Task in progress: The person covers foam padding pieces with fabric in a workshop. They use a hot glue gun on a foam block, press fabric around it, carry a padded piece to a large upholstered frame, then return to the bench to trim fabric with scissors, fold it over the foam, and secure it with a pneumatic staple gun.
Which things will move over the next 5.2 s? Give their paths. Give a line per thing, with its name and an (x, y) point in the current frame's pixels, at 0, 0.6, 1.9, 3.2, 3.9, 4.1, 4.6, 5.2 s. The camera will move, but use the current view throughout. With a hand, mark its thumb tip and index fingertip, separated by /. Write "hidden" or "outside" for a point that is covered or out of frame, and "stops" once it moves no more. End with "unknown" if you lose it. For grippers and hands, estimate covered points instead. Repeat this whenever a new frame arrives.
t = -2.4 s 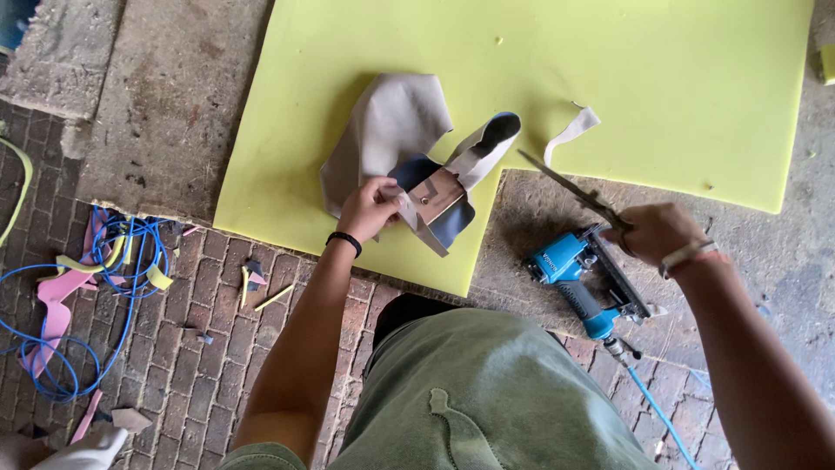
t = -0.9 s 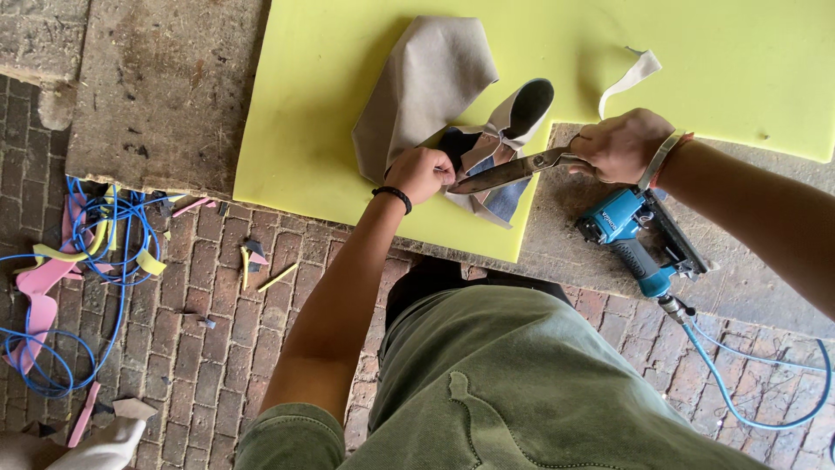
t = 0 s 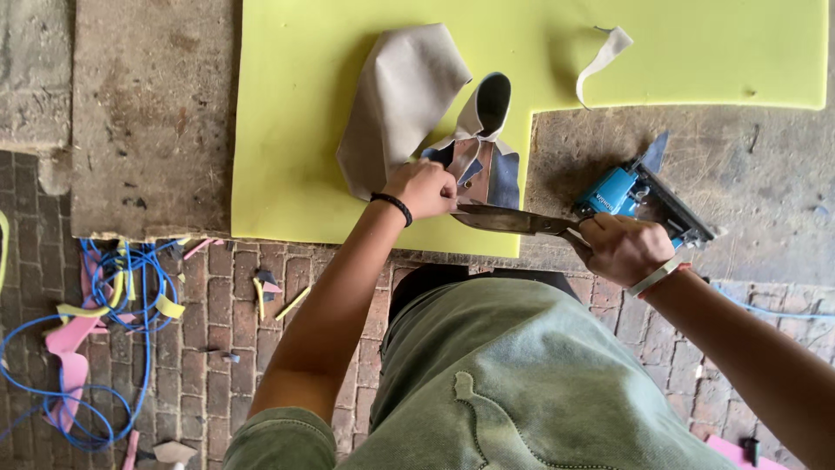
large metal scissors: (538, 225) (490, 218) (537, 253) (562, 254) (604, 220) (590, 196) (619, 191) (581, 180)
angled piece wrapped in grey fabric: (479, 150) (476, 151) (485, 156) (478, 163) (471, 143) (462, 138) (463, 138) (459, 122)
large grey fabric piece with navy backing: (398, 104) (405, 107) (417, 117) (300, 96) (305, 86) stops
thin curved fabric strip: hidden hidden hidden hidden (457, 158) (448, 156) (337, 201) (337, 201)
left hand: (449, 204)/(448, 199) (449, 198)/(452, 194) (467, 194)/(464, 193) (308, 138)/(297, 135) (460, 161)/(449, 162) (448, 169)/(441, 162) (504, 193)/(501, 179) (507, 182)/(506, 178)
right hand: (570, 237)/(592, 235) (507, 245)/(521, 231) (554, 283)/(572, 268) (570, 288)/(601, 294) (620, 258)/(647, 248) (604, 233)/(633, 219) (646, 231)/(665, 201) (612, 206)/(632, 173)

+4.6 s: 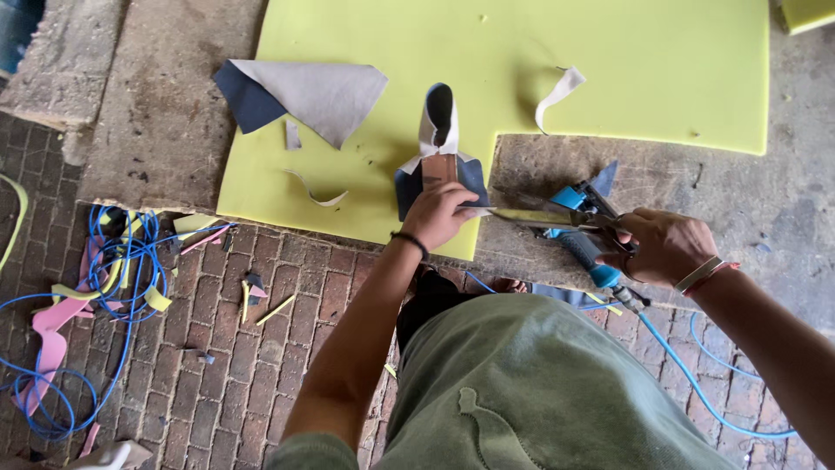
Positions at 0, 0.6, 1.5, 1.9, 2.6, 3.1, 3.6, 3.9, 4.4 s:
large metal scissors: (574, 219) (544, 208) (553, 209) (545, 217) (510, 253) (507, 266) (594, 144) (570, 102) (567, 111)
angled piece wrapped in grey fabric: (440, 159) (438, 147) (437, 153) (439, 153) (444, 163) (446, 179) (441, 190) (442, 191) (401, 184)
short grey fabric strip: hidden hidden hidden hidden (486, 208) (488, 212) (373, 210) hidden hidden
left hand: (472, 212)/(470, 200) (478, 204)/(478, 202) (486, 194)/(486, 193) (487, 196)/(486, 193) (490, 204)/(486, 204) (494, 206)/(494, 208) (370, 175)/(369, 152) (443, 137)/(437, 125) (388, 214)/(390, 209)
right hand: (598, 259)/(617, 234) (569, 234)/(589, 205) (582, 227)/(603, 206) (571, 239)/(590, 217) (525, 288)/(546, 282) (515, 299)/(538, 304) (576, 192)/(603, 202) (567, 147)/(583, 132) (445, 158)/(462, 116)

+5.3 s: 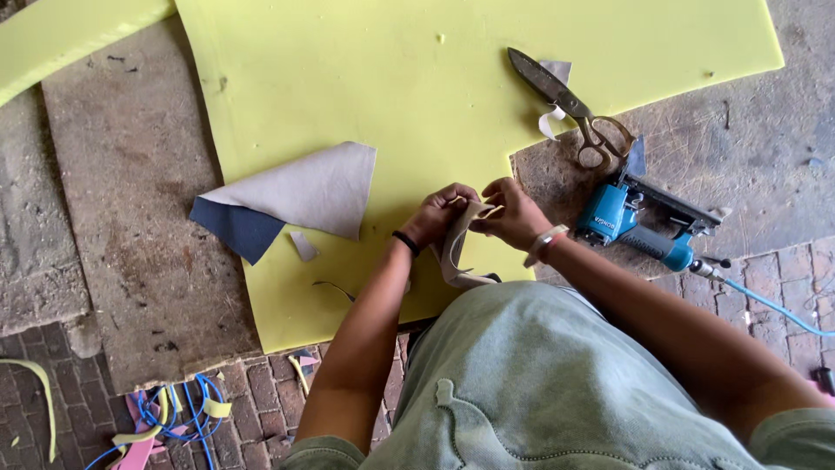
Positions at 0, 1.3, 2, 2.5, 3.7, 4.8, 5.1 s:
blue pneumatic staple gun: (639, 221) (639, 221) (639, 221) (648, 219) (523, 219) (595, 201) (595, 201)
angled piece wrapped in grey fabric: (457, 244) (451, 246) (458, 230) (441, 249) (457, 256) (461, 230) (463, 228)
left hand: (469, 199)/(478, 200) (459, 201)/(458, 197) (468, 214)/(462, 212) (462, 212)/(444, 204) (480, 216)/(465, 199) (447, 225)/(440, 201) (448, 219)/(445, 209)
right hand: (474, 224)/(490, 196) (462, 204)/(460, 209) (468, 213)/(466, 221) (614, 247)/(651, 207) (527, 239)/(538, 228) (455, 202)/(455, 200) (466, 232)/(449, 213)

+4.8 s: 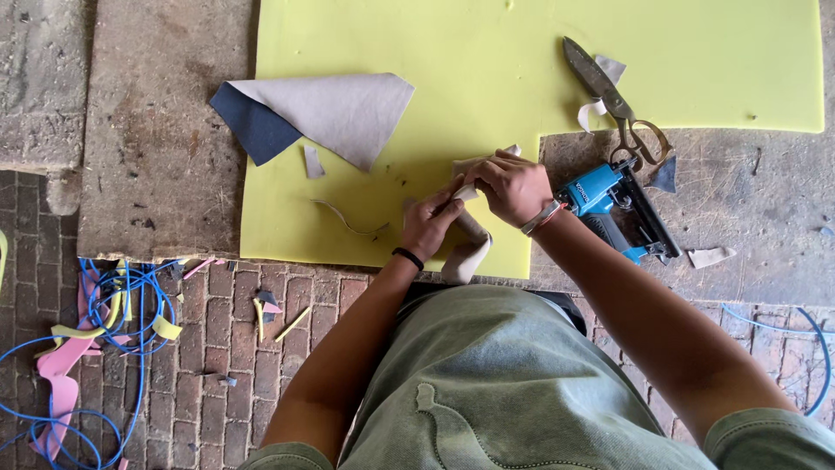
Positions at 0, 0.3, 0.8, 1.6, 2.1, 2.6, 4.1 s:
blue pneumatic staple gun: (616, 209) (616, 209) (616, 209) (616, 209) (616, 209) (616, 209) (492, 223)
left hand: (459, 204)/(459, 180) (462, 198)/(462, 188) (459, 203)/(456, 183) (466, 200)/(457, 198) (460, 196)/(450, 171) (463, 197)/(461, 192) (459, 186)/(466, 181)
right hand: (475, 180)/(476, 177) (477, 213)/(466, 188) (473, 197)/(472, 193) (474, 199)/(472, 192) (473, 204)/(479, 205) (500, 209)/(500, 209) (506, 243)/(497, 212)

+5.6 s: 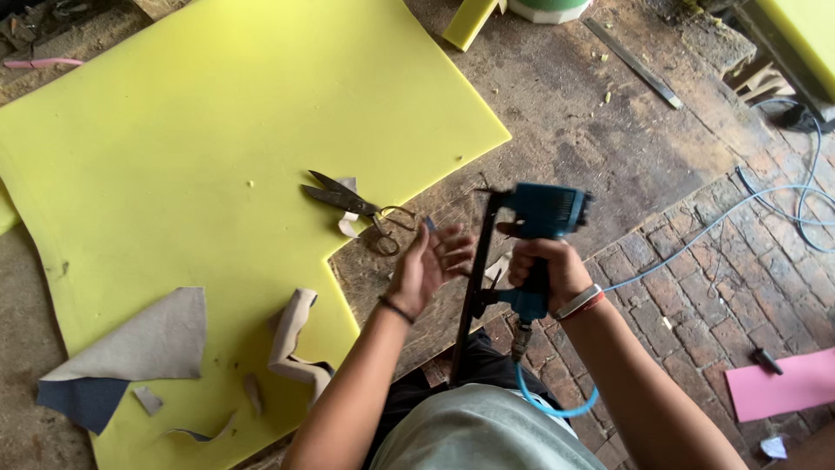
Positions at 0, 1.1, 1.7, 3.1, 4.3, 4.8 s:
blue pneumatic staple gun: (528, 245) (575, 154) (548, 164) (369, 231) (295, 313) (280, 321)
angled piece wrapped in grey fabric: (294, 346) (294, 346) (294, 346) (294, 346) (295, 328) (280, 323)
left hand: (421, 223)/(460, 230) (444, 236)/(450, 230) (477, 168)/(476, 163) (342, 248)/(390, 255) (302, 304)/(294, 302) (295, 316)/(289, 284)
right hand: (520, 243)/(520, 249) (563, 153)/(547, 156) (540, 179)/(506, 169) (402, 216)/(366, 214) (357, 304)/(377, 297) (354, 317)/(363, 304)

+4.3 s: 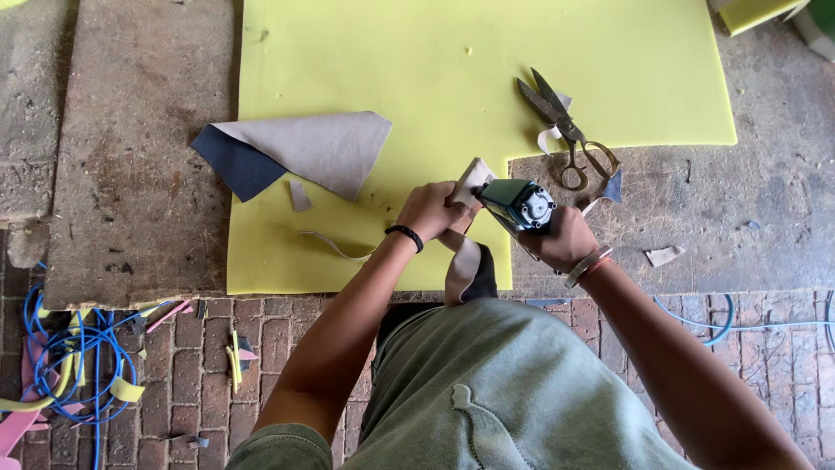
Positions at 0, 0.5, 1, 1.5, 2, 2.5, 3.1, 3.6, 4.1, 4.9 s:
blue pneumatic staple gun: (522, 211) (518, 211) (514, 227) (586, 216) (604, 221) stops
angled piece wrapped in grey fabric: (466, 225) (465, 213) (465, 208) (442, 194) (466, 194) (469, 195) (473, 210) (479, 217) stops
left hand: (465, 206)/(454, 201) (462, 214)/(467, 182) (450, 209)/(462, 174) (431, 200)/(427, 176) (428, 238)/(424, 214) (446, 183)/(453, 173) (455, 222)/(463, 221) (464, 222)/(459, 221) (451, 216)/(451, 212) (458, 207)/(450, 198)
right hand: (522, 235)/(537, 238) (518, 244)/(526, 237) (518, 255)/(522, 243) (529, 233)/(547, 198) (481, 196)/(477, 182) (471, 189)/(465, 178) (473, 197)/(485, 183) (472, 213)/(461, 220) (464, 209)/(459, 208) (510, 266)/(505, 263)

